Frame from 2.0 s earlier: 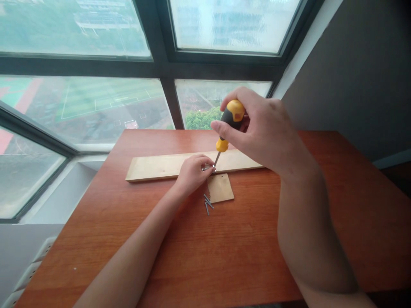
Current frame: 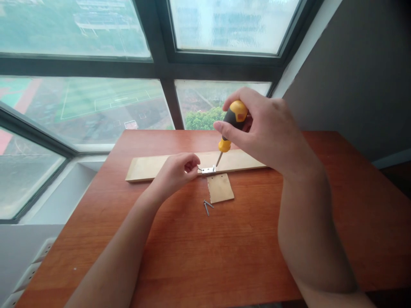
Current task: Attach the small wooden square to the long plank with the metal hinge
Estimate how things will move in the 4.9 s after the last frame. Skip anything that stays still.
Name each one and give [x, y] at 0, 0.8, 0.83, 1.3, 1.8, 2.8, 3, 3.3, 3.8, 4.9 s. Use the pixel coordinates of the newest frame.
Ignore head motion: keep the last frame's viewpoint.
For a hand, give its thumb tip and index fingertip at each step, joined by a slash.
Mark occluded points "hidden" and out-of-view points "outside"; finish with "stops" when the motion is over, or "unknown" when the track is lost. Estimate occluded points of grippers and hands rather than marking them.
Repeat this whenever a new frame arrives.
left hand: [196, 169]/[199, 170] [202, 169]/[206, 169] [202, 169]/[205, 169] [201, 169]/[206, 169] [201, 168]/[204, 168] [200, 165]/[197, 160] [201, 169]/[196, 158] [203, 175]/[198, 158] [203, 177]/[199, 159] [200, 175]/[200, 160]

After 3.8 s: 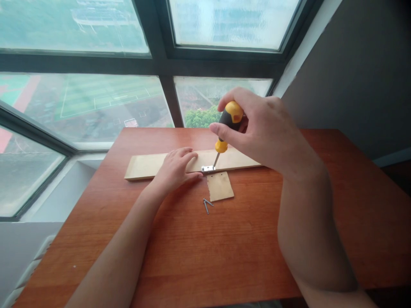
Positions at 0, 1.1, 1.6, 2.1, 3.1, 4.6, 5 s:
right hand: [213, 127]/[221, 116] [217, 124]/[222, 115] [214, 127]/[219, 116] [216, 127]/[221, 104] [217, 118]/[215, 106] [223, 127]/[207, 102] [224, 124]/[205, 99]

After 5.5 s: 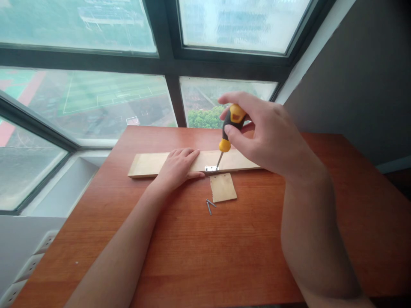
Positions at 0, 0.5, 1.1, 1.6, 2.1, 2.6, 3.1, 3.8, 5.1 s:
right hand: [229, 127]/[216, 104] [226, 122]/[223, 100] [228, 121]/[221, 101] [230, 127]/[217, 96] [227, 127]/[216, 96] [223, 122]/[224, 98] [226, 127]/[214, 98] [225, 123]/[219, 97] [220, 125]/[222, 107]

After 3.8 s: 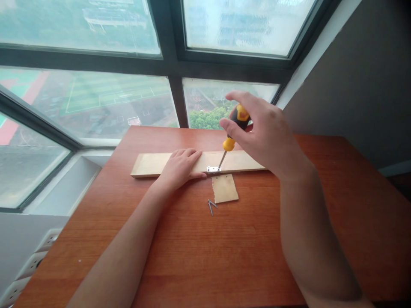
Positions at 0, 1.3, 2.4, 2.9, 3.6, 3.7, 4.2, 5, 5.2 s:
right hand: [228, 124]/[223, 99] [224, 126]/[226, 109] [233, 136]/[221, 110] [225, 129]/[226, 108] [226, 132]/[222, 110] [230, 133]/[218, 110] [230, 132]/[219, 107] [233, 131]/[218, 110] [227, 126]/[229, 111]

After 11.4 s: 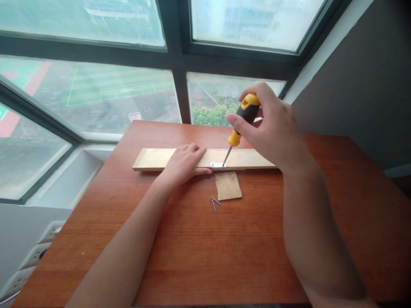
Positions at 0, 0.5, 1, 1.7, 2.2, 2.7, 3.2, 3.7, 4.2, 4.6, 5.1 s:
yellow and black screwdriver: [242, 121] [242, 123] [240, 125] [240, 123] [237, 117] [234, 121] [235, 123] [233, 125] [235, 123] [234, 124] [230, 128]
right hand: [232, 119]/[238, 103] [235, 123]/[239, 101] [237, 124]/[231, 103] [233, 119]/[235, 98] [231, 116]/[230, 90] [229, 120]/[228, 94] [226, 122]/[230, 100] [229, 125]/[226, 96] [230, 126]/[228, 96] [228, 126]/[225, 94] [227, 130]/[217, 100]

